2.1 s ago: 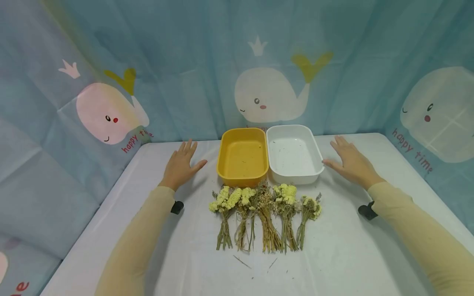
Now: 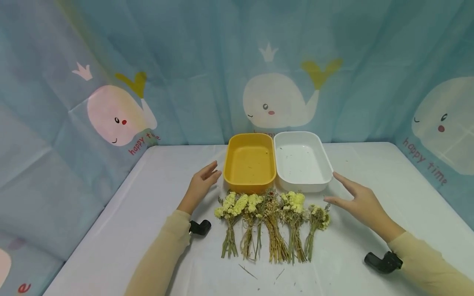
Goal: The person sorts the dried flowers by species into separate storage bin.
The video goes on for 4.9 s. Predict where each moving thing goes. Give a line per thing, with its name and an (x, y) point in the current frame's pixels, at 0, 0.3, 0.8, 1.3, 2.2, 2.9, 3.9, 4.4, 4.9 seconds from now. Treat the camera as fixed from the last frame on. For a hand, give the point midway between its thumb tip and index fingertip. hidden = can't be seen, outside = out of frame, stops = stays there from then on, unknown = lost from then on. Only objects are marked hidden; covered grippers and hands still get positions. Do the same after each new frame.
small yellow dried flower bunch: (314, 226) (314, 226) (314, 226) (314, 226) (314, 226) (314, 223) (326, 214) (326, 193) (310, 163)
left hand: (211, 166) (215, 168) (219, 168) stops
right hand: (324, 186) (324, 193) (325, 202) (320, 216) (306, 235) (302, 234) (319, 221) (319, 199) (302, 169)

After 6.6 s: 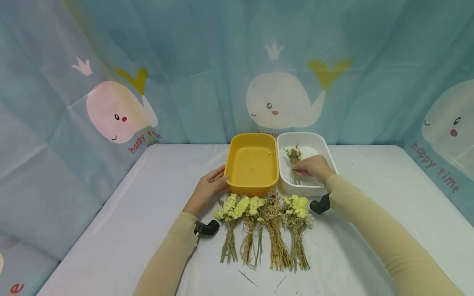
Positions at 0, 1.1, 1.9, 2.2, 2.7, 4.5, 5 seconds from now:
right hand: (286, 168) (288, 169) (292, 193) (294, 205) (295, 221) unknown

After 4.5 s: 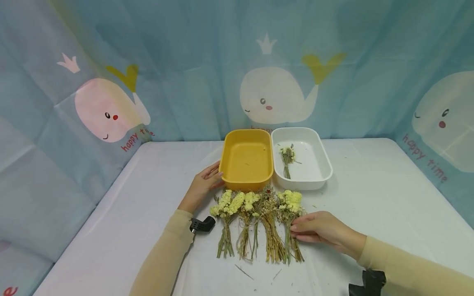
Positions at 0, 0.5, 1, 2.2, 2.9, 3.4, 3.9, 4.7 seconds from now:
large yellow dried flower bunch: (290, 214) (289, 214) (292, 214) (303, 204) (304, 185) (301, 169) (297, 160) (297, 148)

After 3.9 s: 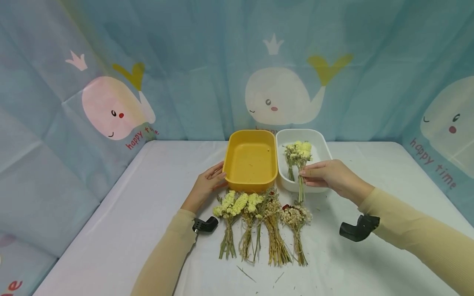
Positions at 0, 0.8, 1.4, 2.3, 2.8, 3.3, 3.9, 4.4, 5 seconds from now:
large yellow dried flower bunch: (301, 163) (302, 150) (302, 150) (300, 156) stops
right hand: (294, 174) (295, 159) (296, 158) (294, 165) unknown

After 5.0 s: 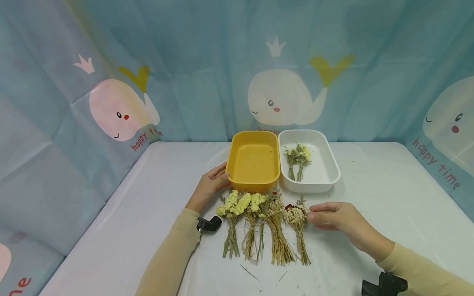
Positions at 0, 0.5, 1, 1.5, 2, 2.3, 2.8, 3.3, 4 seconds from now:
cream dried bouquet with red flower: (298, 228) (298, 228) (298, 228) (297, 226) (298, 227) (304, 224) (308, 214) (302, 192) (279, 159)
right hand: (302, 216) (301, 232) (294, 238) (290, 239) (291, 240) (298, 237) (303, 228) (295, 204) (275, 168)

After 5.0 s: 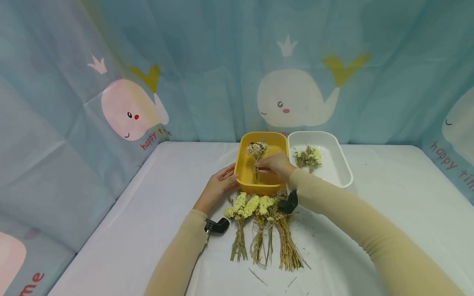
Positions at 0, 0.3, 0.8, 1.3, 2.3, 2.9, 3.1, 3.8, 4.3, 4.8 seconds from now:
right hand: (251, 163) (248, 168) (249, 172) (252, 163) (284, 191) (291, 208) (290, 211) (287, 220) (286, 225) (282, 231)

